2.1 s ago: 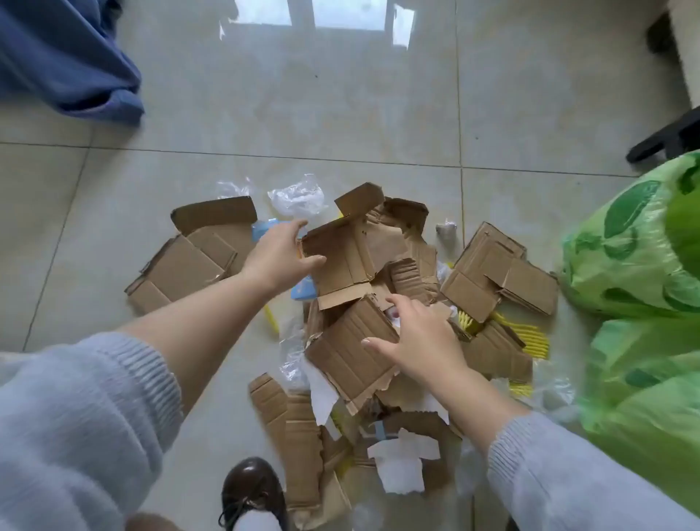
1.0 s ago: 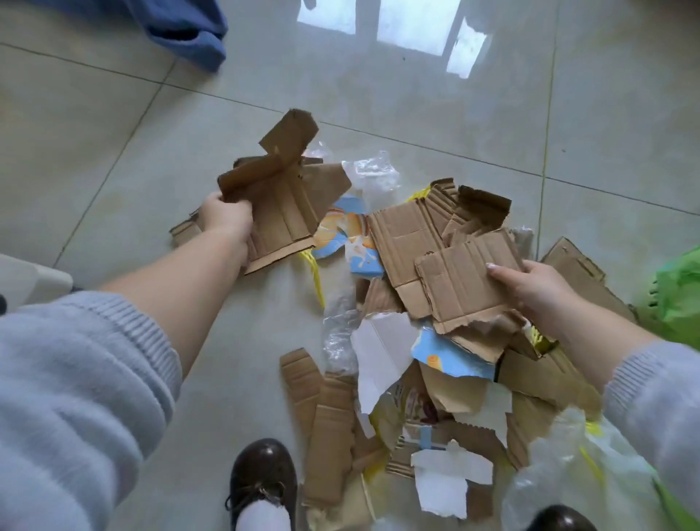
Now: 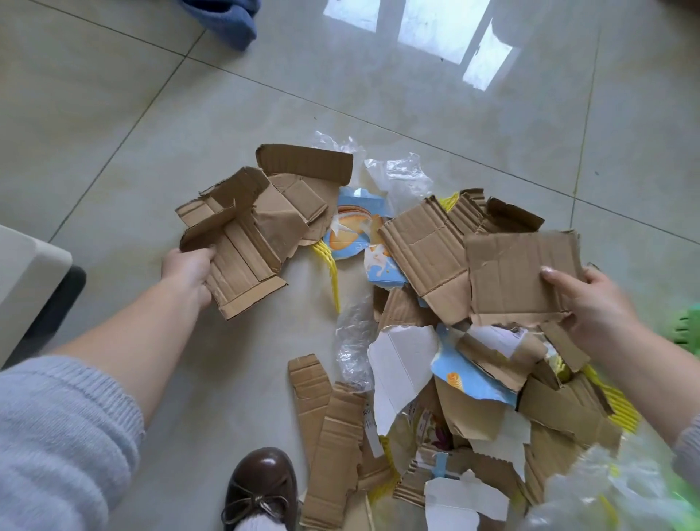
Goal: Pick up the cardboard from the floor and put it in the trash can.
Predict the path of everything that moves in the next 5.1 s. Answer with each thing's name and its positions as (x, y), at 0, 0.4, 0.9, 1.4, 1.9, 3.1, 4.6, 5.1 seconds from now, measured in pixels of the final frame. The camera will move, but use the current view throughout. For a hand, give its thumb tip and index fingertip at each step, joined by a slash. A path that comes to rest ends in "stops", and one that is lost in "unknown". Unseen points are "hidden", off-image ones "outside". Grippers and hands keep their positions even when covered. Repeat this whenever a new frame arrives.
brown cardboard piece with flaps: (243, 250) (240, 222) (273, 186) outside outside outside outside outside
square brown cardboard piece: (521, 278) (476, 204) (473, 245) outside outside outside hidden hidden
rectangular creased cardboard panel: (606, 310) (606, 310) (606, 310) (606, 310) hidden hidden (580, 318) (599, 263)
small torn corrugated cardboard pieces: (620, 343) (620, 343) (620, 343) (620, 343) (620, 343) (620, 343) (610, 333) (661, 309)
left hand: (218, 244)/(210, 241) (212, 215)/(207, 216) (239, 167)/(239, 165) outside outside outside (597, 313)/(580, 269) (623, 251)/(607, 242)
right hand: (541, 267)/(546, 264) (492, 200)/(490, 207) (492, 225)/(518, 215) outside outside outside (621, 364)/(628, 320) outside/(691, 329)

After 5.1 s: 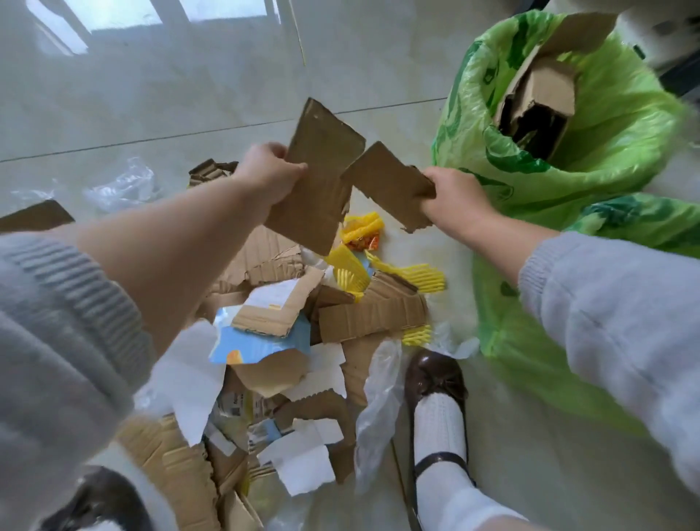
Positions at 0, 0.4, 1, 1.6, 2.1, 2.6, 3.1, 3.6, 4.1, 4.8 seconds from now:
rectangular creased cardboard panel: (315, 177) (194, 228) (263, 227) (243, 199) (128, 222) (173, 212) (235, 214) (244, 222) (208, 166) outside
small torn corrugated cardboard pieces: (390, 186) (368, 319) (379, 319) (372, 298) (390, 228) (308, 260) (325, 260) (341, 252) (393, 230) outside
left hand: (309, 161)/(304, 157) (183, 209)/(181, 208) (267, 225)/(242, 215) (252, 188)/(224, 177) (164, 197)/(145, 185) (191, 205)/(187, 205) (246, 219)/(248, 213) (250, 224)/(253, 218) (215, 175)/(218, 164) outside
right hand: (421, 196)/(413, 191) (389, 324)/(379, 310) (396, 317)/(372, 295) (392, 285)/(384, 267) (385, 242)/(393, 236) (301, 268)/(304, 273) (319, 265)/(327, 261) (339, 260)/(340, 248) (389, 239)/(395, 230) outside

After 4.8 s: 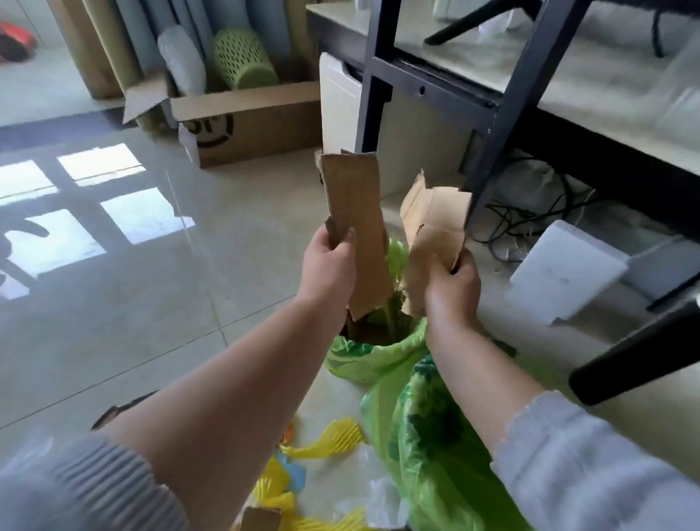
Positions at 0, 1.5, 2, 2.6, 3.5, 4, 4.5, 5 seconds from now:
rectangular creased cardboard panel: (357, 230) hidden hidden hidden hidden hidden (370, 249) (370, 249)
small torn corrugated cardboard pieces: (435, 241) hidden hidden hidden hidden hidden (322, 307) hidden
large ribbed cardboard sheet: hidden (124, 488) (80, 433) outside outside outside (52, 445) (330, 212)
plain brown cardboard strip: hidden outside (253, 482) outside outside outside (245, 450) (417, 286)
light blue printed carton piece: outside outside outside outside outside outside (212, 400) (431, 233)
left hand: (354, 225)/(363, 219) (103, 508)/(75, 500) (35, 464)/(35, 451) outside outside outside (71, 456)/(87, 429) (337, 237)/(352, 221)
right hand: (438, 252)/(445, 238) outside/(279, 515) (263, 448)/(267, 440) outside outside outside (246, 421)/(230, 414) (433, 270)/(424, 253)

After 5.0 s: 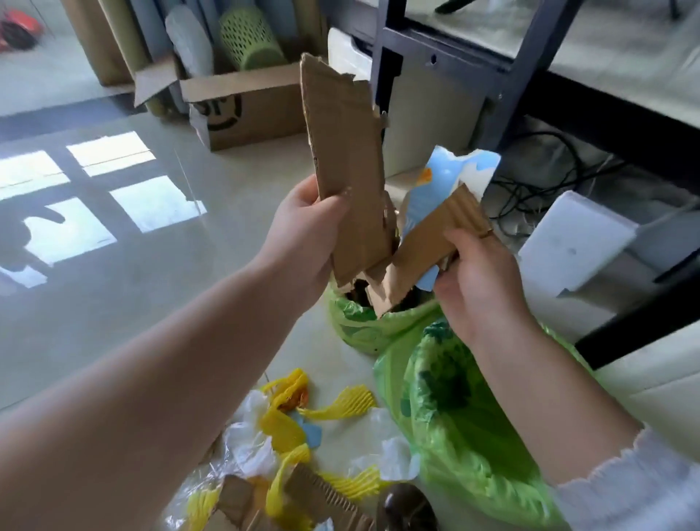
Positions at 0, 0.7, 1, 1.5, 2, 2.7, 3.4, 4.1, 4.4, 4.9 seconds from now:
large ribbed cardboard sheet: (348, 170) (416, 231) (399, 245) (367, 259) hidden hidden hidden hidden hidden hidden
plain brown cardboard strip: (429, 246) (417, 238) (405, 248) hidden hidden hidden hidden hidden hidden hidden
flat cardboard panel with rounded flap: outside outside outside outside outside outside outside (74, 497) (29, 490) (88, 335)
narrow creased cardboard strip with folded piece: (177, 403) (177, 403) (177, 403) (177, 403) (177, 403) (158, 392) (181, 369) (166, 363) (152, 336) (278, 263)
left hand: (354, 197)/(367, 182) (421, 244)/(425, 224) (389, 251)/(399, 238) (196, 326)/(198, 319) outside outside outside (41, 515)/(50, 512) outside (65, 333)/(66, 310)
right hand: (444, 230)/(436, 214) (412, 238)/(403, 220) (403, 256)/(399, 238) (279, 289)/(270, 278) (151, 436)/(165, 405) (161, 423)/(178, 387) (175, 371)/(181, 374) (167, 366)/(174, 368) (157, 342)/(165, 326) (278, 260)/(271, 258)

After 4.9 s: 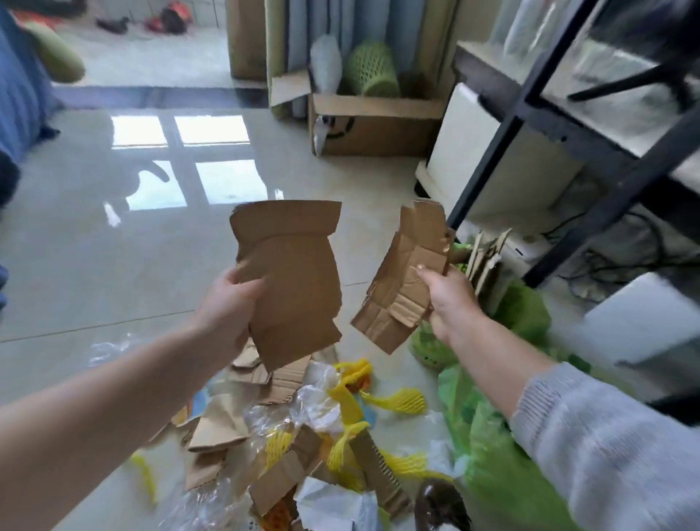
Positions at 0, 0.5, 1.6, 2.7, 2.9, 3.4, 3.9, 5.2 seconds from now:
flat cardboard panel with rounded flap: (290, 282) (513, 223) (496, 260) (480, 263) stops
narrow creased cardboard strip with folded piece: (413, 268) (600, 235) (503, 264) (497, 265) (497, 265) hidden hidden hidden
cardboard scraps with orange tape: (282, 476) (282, 476) (282, 476) (282, 476) (282, 476) (290, 463) (288, 463) (268, 489)
cardboard strip with exposed corrugation: (377, 473) (377, 473) (377, 473) (377, 473) (377, 473) (376, 470) (383, 456) (359, 450)
left hand: (273, 276)/(272, 261) (493, 220)/(501, 203) (505, 269)/(488, 277) (453, 278)/(436, 263) (389, 318)/(382, 308) (291, 476)/(275, 450) (283, 473)/(274, 465) (261, 495)/(262, 489)
right hand: (413, 266)/(410, 263) (630, 228)/(617, 231) (494, 275)/(489, 267) (478, 291)/(493, 267) (404, 344)/(405, 320) (372, 470)/(373, 444) (373, 447)/(381, 440) (347, 428)/(350, 419)

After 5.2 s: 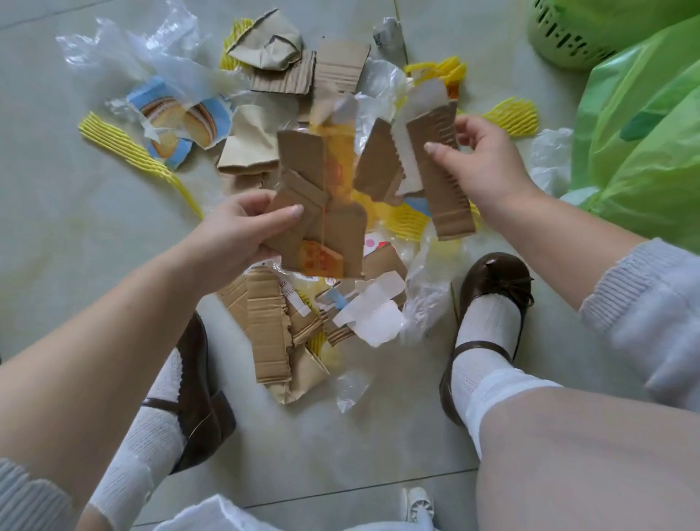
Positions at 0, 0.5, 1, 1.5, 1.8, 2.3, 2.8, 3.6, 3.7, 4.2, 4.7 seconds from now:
cardboard scraps with orange tape: (317, 206) (374, 299) (354, 289) (336, 142) outside hidden hidden outside outside hidden hidden
cardboard strip with exposed corrugation: (441, 173) (460, 160) (479, 150) (536, 67) outside outside outside hidden hidden hidden hidden
left hand: (308, 211)/(310, 209) (365, 300)/(350, 292) (347, 287)/(329, 286) (318, 154)/(320, 135) outside unknown
right hand: (425, 144)/(432, 130) (461, 122)/(465, 123) (484, 111)/(478, 119) (548, 10)/outside outside unknown

